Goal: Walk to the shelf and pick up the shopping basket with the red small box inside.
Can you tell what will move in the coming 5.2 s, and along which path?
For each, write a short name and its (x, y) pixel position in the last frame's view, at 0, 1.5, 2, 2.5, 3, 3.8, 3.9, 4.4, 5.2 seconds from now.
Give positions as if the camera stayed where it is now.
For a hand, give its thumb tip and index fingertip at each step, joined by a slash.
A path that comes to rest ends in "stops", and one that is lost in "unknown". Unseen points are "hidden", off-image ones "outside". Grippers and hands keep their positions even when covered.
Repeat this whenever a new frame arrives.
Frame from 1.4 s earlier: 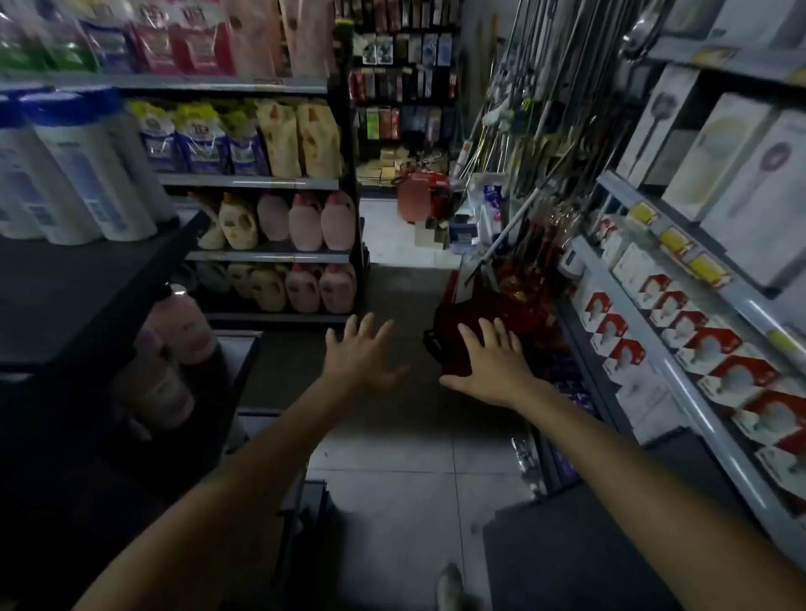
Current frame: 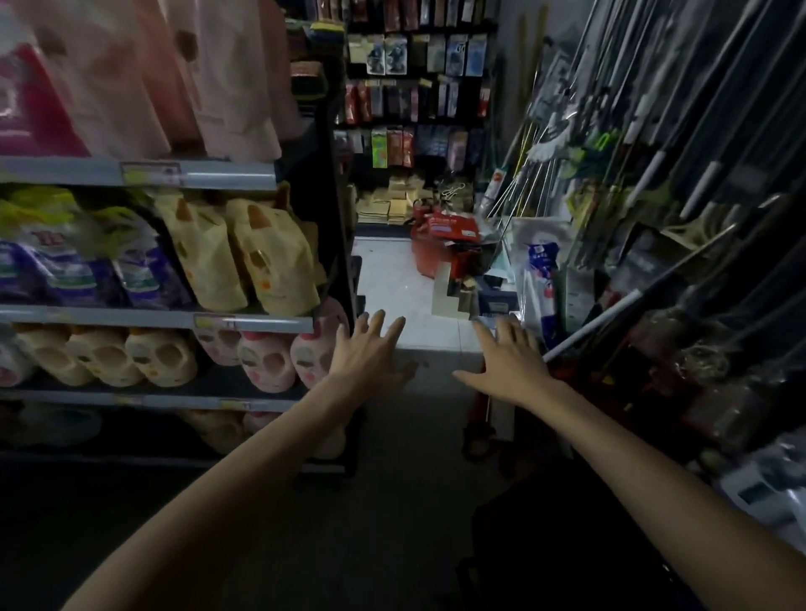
left hand: (416, 365)/(401, 311) (432, 163)/(422, 150) (412, 139)/(401, 126) (375, 140)/(360, 132) (319, 131)/(304, 127) (239, 124)/(223, 122) (227, 129)/(212, 127) (175, 122)/(161, 126) (153, 115)/(149, 113)
right hand: (452, 370)/(477, 317) (454, 157)/(465, 141) (433, 141)/(435, 127) (393, 137)/(389, 125) (336, 127)/(328, 117) (259, 119)/(248, 111) (247, 121)/(237, 113) (200, 126)/(191, 118) (172, 121)/(173, 115)

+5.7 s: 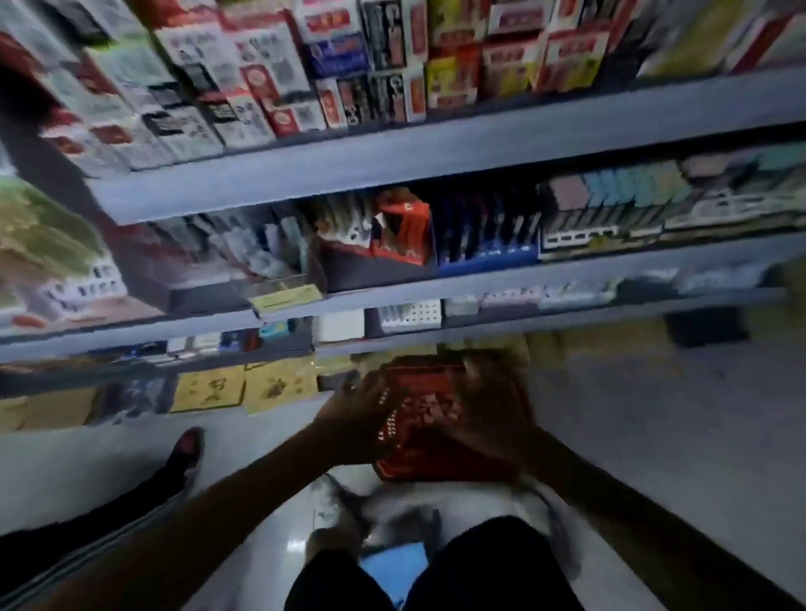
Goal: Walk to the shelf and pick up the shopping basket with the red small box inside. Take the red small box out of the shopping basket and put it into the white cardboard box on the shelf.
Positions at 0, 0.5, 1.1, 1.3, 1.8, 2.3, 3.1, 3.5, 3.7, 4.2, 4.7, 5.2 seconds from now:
handful of small red boxes: hidden hidden hidden hidden hidden hidden hidden hidden (413, 412) (413, 419) (397, 416) (382, 423)
left hand: (393, 438)/(393, 389) (376, 449)/(383, 407) (412, 416)/(414, 392) (406, 410)/(408, 388) (386, 444)/(389, 422) (378, 449)/(374, 434) (369, 444)/(366, 433) (367, 441)/(364, 432) (366, 441)/(363, 431) (376, 431)/(370, 424) (388, 407)/(410, 415) (382, 406)/(390, 412)
right hand: (436, 438)/(454, 395) (427, 452)/(449, 409) (438, 436)/(447, 408) (437, 432)/(447, 404) (456, 451)/(472, 437) (449, 456)/(456, 460) (421, 444)/(408, 413) (429, 426)/(403, 413) (417, 426)/(405, 412) (417, 431)/(412, 419) (397, 425)/(390, 412) (390, 418)/(372, 412)

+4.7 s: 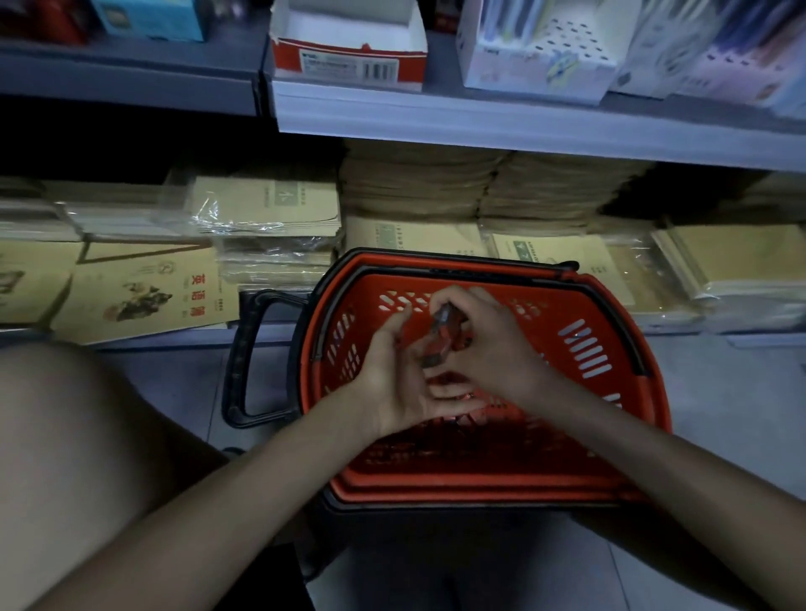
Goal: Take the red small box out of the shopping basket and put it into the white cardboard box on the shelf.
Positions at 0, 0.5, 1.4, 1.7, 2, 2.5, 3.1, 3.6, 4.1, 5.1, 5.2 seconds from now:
handful of small red boxes: (443, 335) (418, 338) (276, 105) (236, 92) (236, 77) (229, 61) (232, 56) (234, 59) (235, 31) (251, 44) (246, 49)
small red box: hidden hidden (375, 20) outside outside stops
small red box: hidden hidden hidden hidden hidden outside (325, 8) hidden hidden hidden hidden
left hand: (424, 311)/(469, 341) (422, 295)/(444, 310) (268, 8)/(296, 24) outside/(259, 10) outside outside outside outside outside (252, 0)/outside outside
right hand: (440, 358)/(433, 320) (449, 317)/(410, 290) (412, 44)/(419, 17) outside outside (252, 12)/outside (345, 8)/(333, 3) outside (342, 12)/outside (378, 11)/(365, 16) (375, 2)/(357, 13)

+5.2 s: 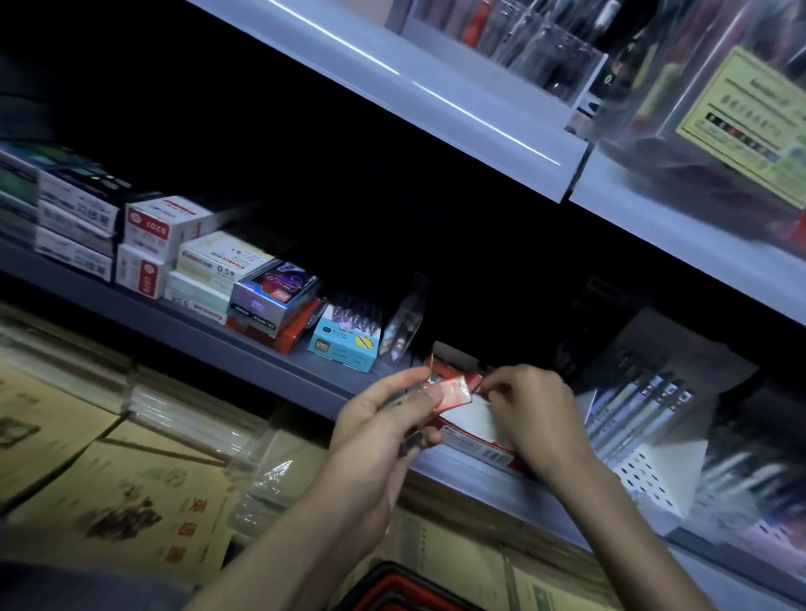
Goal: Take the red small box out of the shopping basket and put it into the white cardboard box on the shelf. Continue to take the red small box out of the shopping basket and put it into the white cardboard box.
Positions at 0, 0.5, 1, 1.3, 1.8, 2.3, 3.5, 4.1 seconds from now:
handful of small red boxes: (418, 428) (404, 439) (422, 414) (421, 425) (407, 430) (424, 407) (435, 387) (435, 387)
small red box: (451, 393) (504, 373) (488, 386) hidden hidden hidden (484, 382) (484, 382)
small red box: hidden hidden hidden (441, 391) (486, 361) hidden hidden hidden
left hand: (441, 395)/(435, 374) (403, 391)/(422, 384) (433, 416)/(428, 365) (439, 382)/(439, 359) (404, 424)/(419, 368) (435, 372)/(413, 345) (492, 493)/(498, 464) outside/(404, 608)
right hand: (497, 394)/(480, 392) (508, 373)/(519, 364) (511, 393)/(494, 388) (447, 406)/(451, 399) (486, 359)/(492, 356) (455, 386)/(452, 384) (541, 526)/(542, 469) outside

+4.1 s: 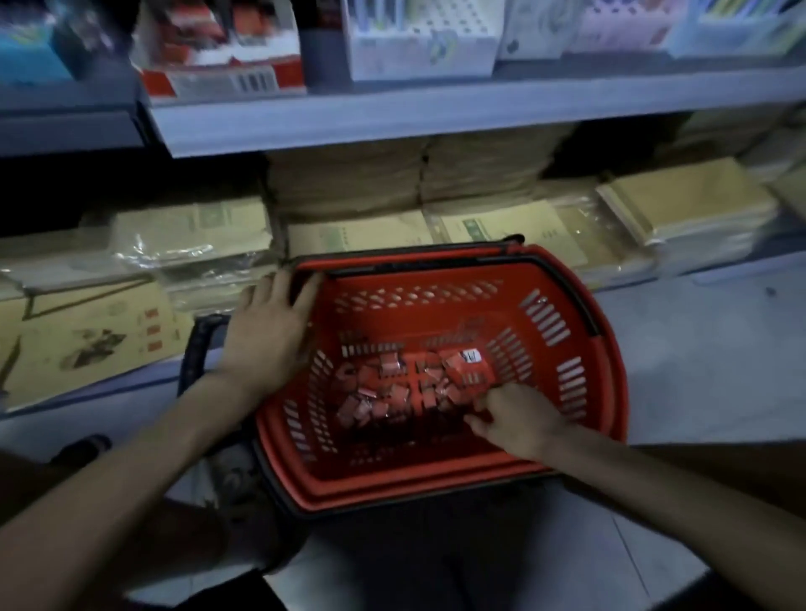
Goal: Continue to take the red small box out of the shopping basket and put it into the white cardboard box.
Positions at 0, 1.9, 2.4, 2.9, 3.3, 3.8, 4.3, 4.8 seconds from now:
handful of small red boxes: (409, 391) (409, 391) (409, 391) (338, 439) (321, 445) (323, 456) (352, 459) (368, 374)
left hand: (306, 337)/(308, 275) (314, 337)/(284, 310) (282, 327)/(248, 303) (291, 345)/(259, 321) (288, 346)/(258, 325) (291, 343)/(260, 325) (297, 323)/(267, 304) (289, 297)/(262, 286)

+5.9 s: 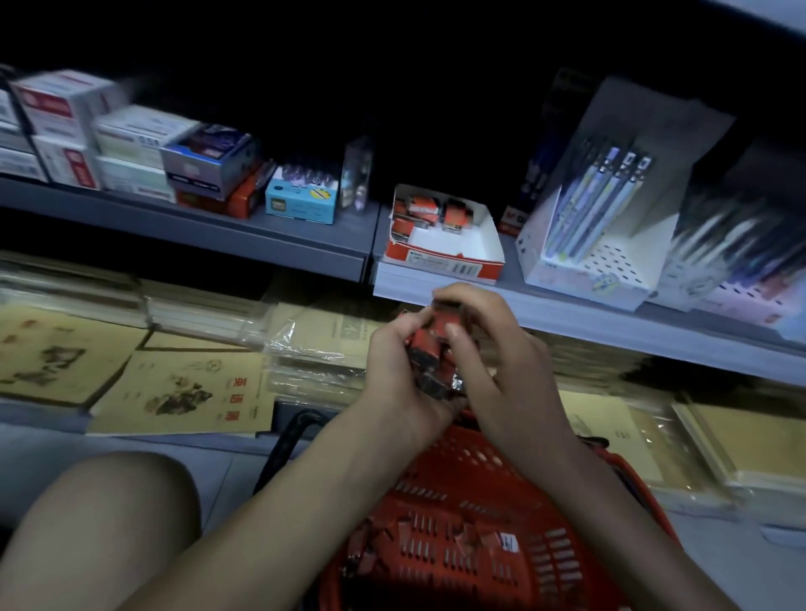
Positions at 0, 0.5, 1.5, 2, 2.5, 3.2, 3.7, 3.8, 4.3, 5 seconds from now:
handful of small red boxes: (436, 353) (415, 341) (388, 313) (418, 316) (436, 329) (395, 298) (390, 296) (387, 293) (387, 295) (391, 276)
small red box: hidden (406, 309) (446, 210) hidden hidden hidden hidden hidden hidden hidden
small red box: hidden hidden hidden hidden hidden (407, 261) (434, 222) (424, 224) hidden hidden
small red box: hidden hidden hidden hidden hidden (391, 282) (384, 283) (383, 279) (384, 250) (432, 218)
left hand: (438, 311)/(467, 316) (411, 308)/(435, 309) (389, 274)/(406, 288) (441, 264)/(447, 287) (473, 277)/(464, 311) (398, 256)/(442, 264) (391, 263)/(427, 269) (387, 260)/(425, 264) (373, 244)/(419, 255) (387, 243)/(428, 254)
right hand: (455, 325)/(436, 285) (403, 332)/(423, 312) (459, 202)/(457, 187) (432, 221)/(419, 235) (469, 229)/(460, 227) (408, 272)/(409, 261) (445, 222)/(438, 214) (434, 231)/(423, 226) (395, 264)/(384, 253) (437, 223)/(436, 235)

